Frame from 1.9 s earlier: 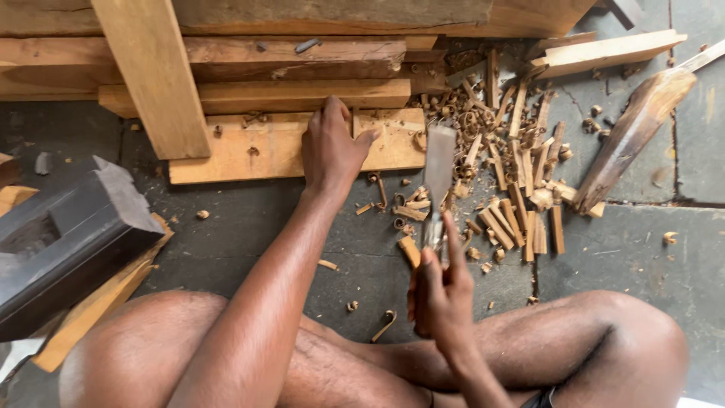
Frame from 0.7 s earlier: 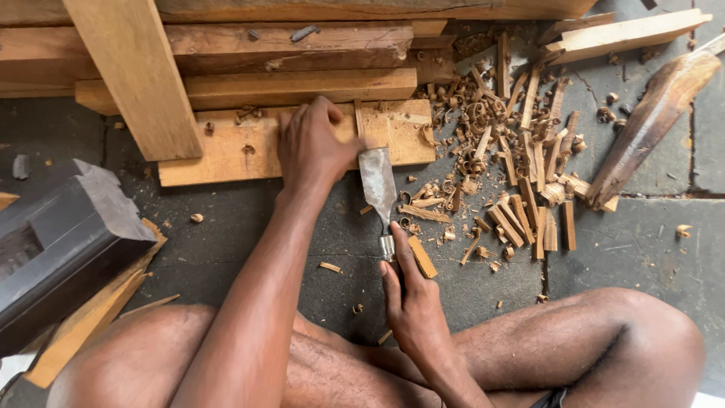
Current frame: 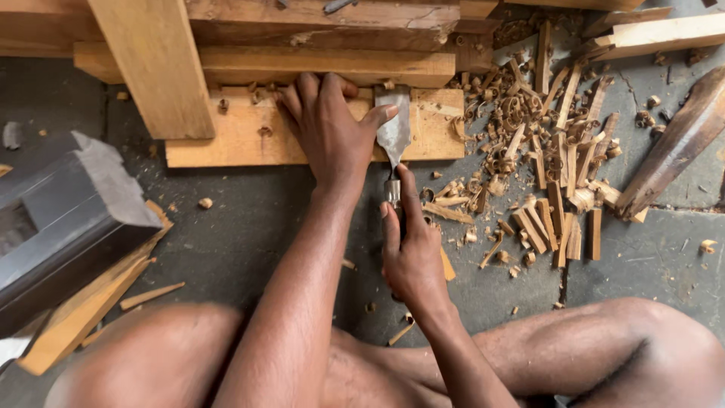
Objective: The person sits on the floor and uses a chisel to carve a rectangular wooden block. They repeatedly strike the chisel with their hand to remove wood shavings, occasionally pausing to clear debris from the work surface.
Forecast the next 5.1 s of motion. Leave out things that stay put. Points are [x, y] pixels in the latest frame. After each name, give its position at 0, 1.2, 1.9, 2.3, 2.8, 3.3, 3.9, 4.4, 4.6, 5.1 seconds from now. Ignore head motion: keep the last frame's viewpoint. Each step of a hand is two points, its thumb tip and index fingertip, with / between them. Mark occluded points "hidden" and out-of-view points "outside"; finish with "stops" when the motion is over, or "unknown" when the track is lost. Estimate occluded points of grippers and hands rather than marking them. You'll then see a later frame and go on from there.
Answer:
wide steel chisel: [393, 171] [413, 226] [409, 226] [405, 210] [406, 177] [456, 217] [429, 216] [417, 224] [420, 224] [410, 212]
left hand: [390, 114]/[346, 102] [399, 123]/[382, 106] [404, 181]/[350, 102] [407, 156]/[356, 102] [401, 129]/[359, 100] [392, 120]/[381, 110] [381, 114]/[379, 121] [390, 117]/[378, 123] [393, 119]/[377, 123] [415, 165]/[361, 113]
right hand: [385, 210]/[406, 165] [409, 272]/[426, 220] [407, 267]/[420, 222] [400, 247]/[418, 205] [398, 217]/[420, 174] [448, 259]/[467, 218] [425, 262]/[442, 215] [415, 268]/[431, 221] [415, 263]/[431, 216] [405, 245]/[421, 199]

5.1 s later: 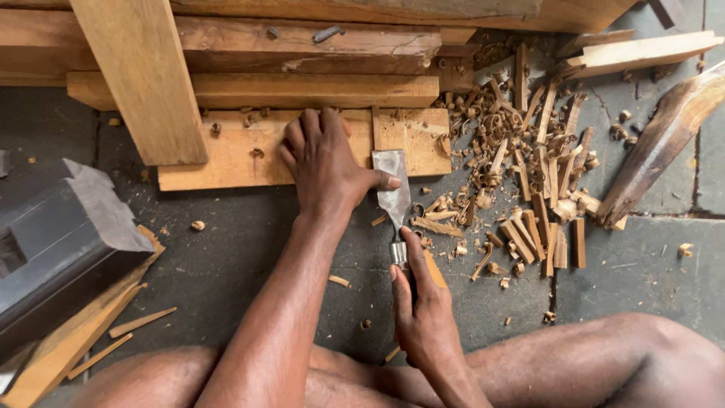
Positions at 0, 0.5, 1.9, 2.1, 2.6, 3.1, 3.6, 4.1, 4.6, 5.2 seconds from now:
wide steel chisel: [398, 232] [387, 191] [402, 241] [404, 243] [396, 219] [381, 181] [423, 236] [405, 238] [406, 241] [397, 212]
left hand: [401, 182]/[345, 130] [390, 128]/[356, 136] [383, 141]/[363, 143] [391, 167]/[352, 128] [397, 174]/[360, 164] [381, 118]/[347, 118] [353, 137]/[379, 120] [376, 173]/[376, 136] [392, 188]/[372, 128] [388, 146]/[351, 136]
right hand: [394, 266]/[408, 220] [380, 224]/[396, 178] [401, 285]/[416, 237] [401, 284]/[413, 238] [395, 257]/[407, 215] [372, 217]/[391, 172] [418, 282]/[436, 232] [405, 281]/[418, 232] [400, 276]/[414, 229] [392, 252]/[408, 207]

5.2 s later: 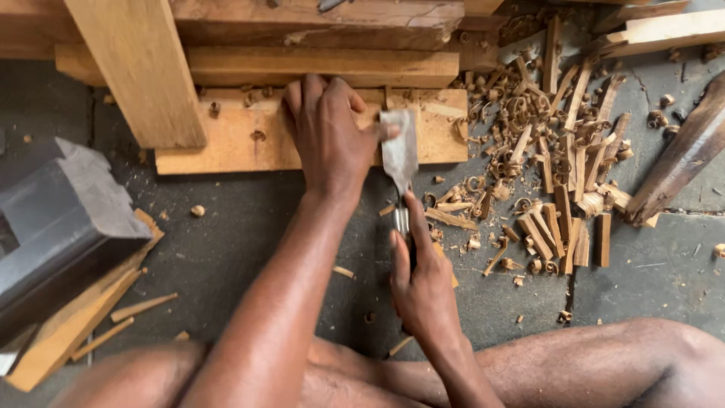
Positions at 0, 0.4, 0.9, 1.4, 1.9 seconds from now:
wide steel chisel: [401, 196] [404, 179] [439, 222] [418, 219] [411, 222]
left hand: [394, 127]/[355, 115] [377, 123]/[346, 106] [388, 122]/[372, 110] [380, 115]/[373, 114] [381, 118]/[374, 111]
right hand: [395, 236]/[413, 190] [398, 217]/[419, 172] [433, 265]/[449, 221] [415, 264]/[430, 213] [410, 268]/[424, 214]

